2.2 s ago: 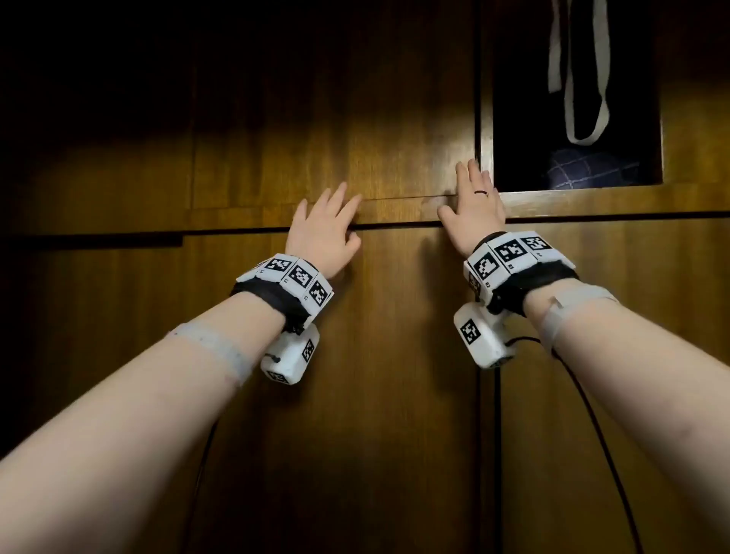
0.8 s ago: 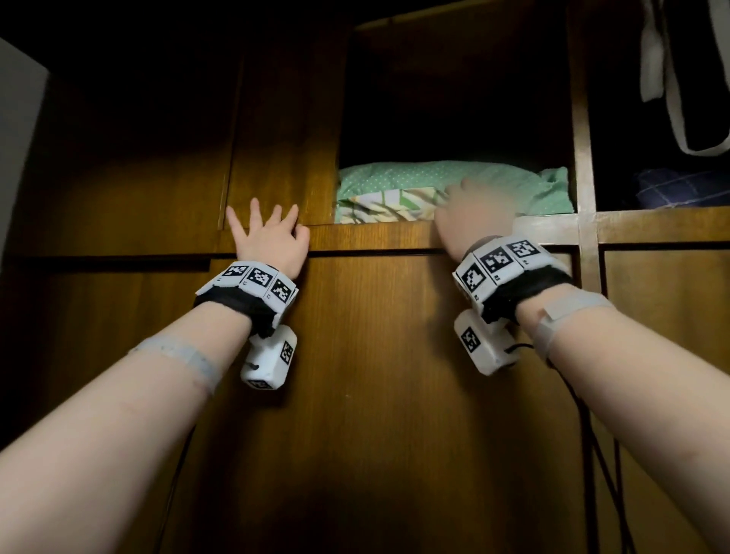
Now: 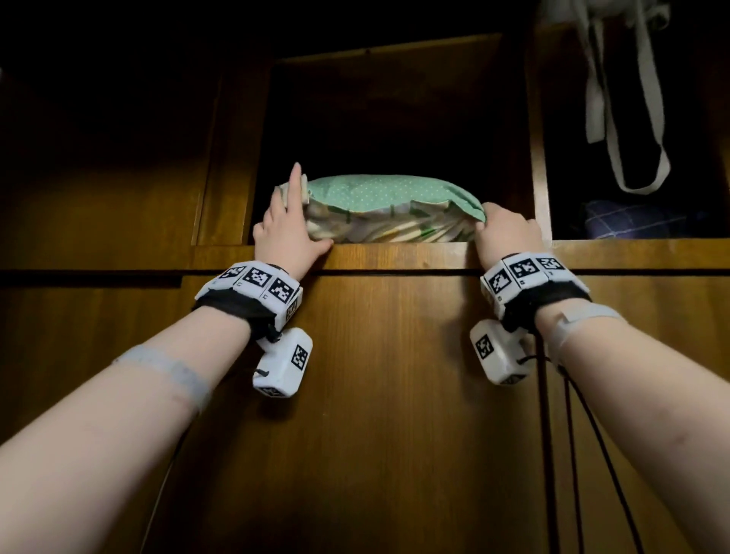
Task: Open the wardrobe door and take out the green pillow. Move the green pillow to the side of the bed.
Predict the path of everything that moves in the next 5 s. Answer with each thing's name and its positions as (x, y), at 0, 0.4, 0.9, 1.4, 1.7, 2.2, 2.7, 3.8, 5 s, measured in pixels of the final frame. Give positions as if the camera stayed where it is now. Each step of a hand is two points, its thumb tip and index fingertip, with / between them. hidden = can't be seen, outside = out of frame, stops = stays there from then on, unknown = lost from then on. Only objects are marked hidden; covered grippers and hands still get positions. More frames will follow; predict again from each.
wooden sliding wardrobe door: (232, 154) (232, 154) (232, 154) (232, 154) (232, 154) (232, 154) (232, 154) (232, 154) (198, 148)
green dotted pillow with yellow floral side: (386, 209) (417, 202) (512, 235) (564, 282) (476, 280) (432, 331) (514, 405) outside outside
left hand: (331, 238)/(292, 164) (319, 241)/(304, 202) (319, 343)/(307, 321) (347, 255)/(297, 307) (343, 266)/(254, 236) (308, 349)/(297, 284) (259, 270)/(210, 291) outside outside
right hand: (483, 219)/(478, 226) (474, 221)/(487, 224) (514, 305)/(550, 333) (511, 417)/(535, 424) (518, 206)/(506, 235) (478, 206)/(561, 214) (537, 270)/(541, 255) (229, 282)/(247, 249) (196, 254)/(227, 226)

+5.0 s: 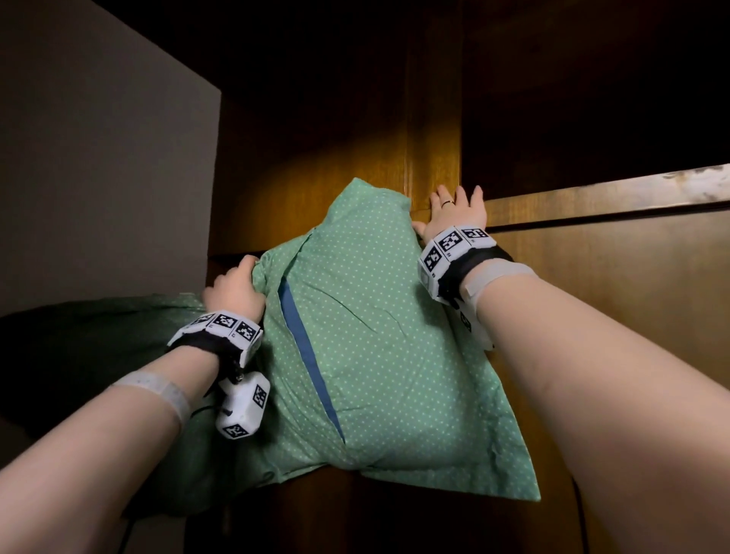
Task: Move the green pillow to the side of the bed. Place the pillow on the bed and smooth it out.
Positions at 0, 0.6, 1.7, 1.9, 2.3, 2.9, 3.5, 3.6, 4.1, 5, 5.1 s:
wooden sliding wardrobe door: (435, 103) (581, 52) hidden hidden hidden hidden hidden hidden hidden hidden hidden
green dotted pillow with yellow floral side: (285, 371) (364, 373) (569, 501) outside outside hidden hidden hidden hidden hidden hidden
left hand: (260, 285)/(260, 267) (375, 269)/(384, 241) (567, 359)/(542, 322) (594, 521)/(564, 453) unknown
right hand: (414, 219)/(434, 188) (590, 174)/(629, 155) (670, 332)/(648, 248) (667, 521)/(629, 441) outside unknown

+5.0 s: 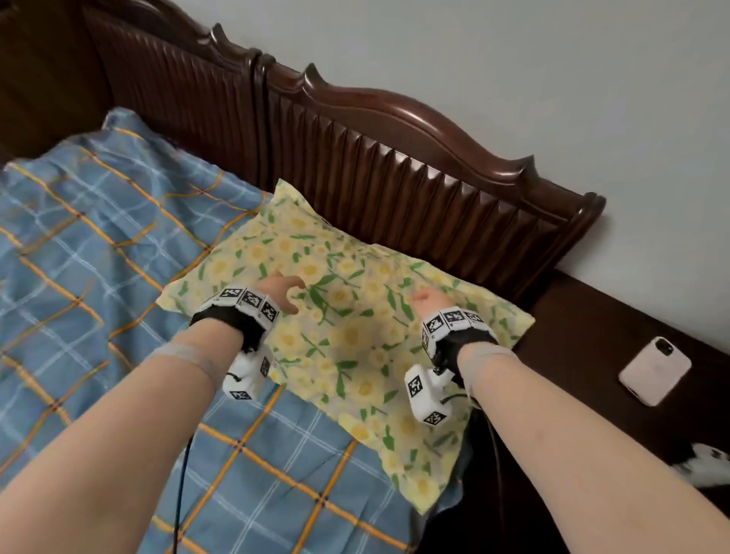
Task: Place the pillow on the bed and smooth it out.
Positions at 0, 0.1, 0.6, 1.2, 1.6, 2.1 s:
green dotted pillow with yellow floral side: (348, 320) (346, 320) (351, 319) (361, 280) (350, 284) (356, 284)
left hand: (296, 308)/(301, 284) (294, 305)/(303, 273) (328, 282)/(329, 281) (328, 264)/(317, 252) (294, 269)/(272, 248) (333, 296)/(354, 268)
right hand: (413, 300)/(413, 300) (411, 294)/(414, 291) (418, 297)/(416, 299) (410, 263)/(420, 264) (403, 271)/(424, 259) (379, 298)/(394, 272)

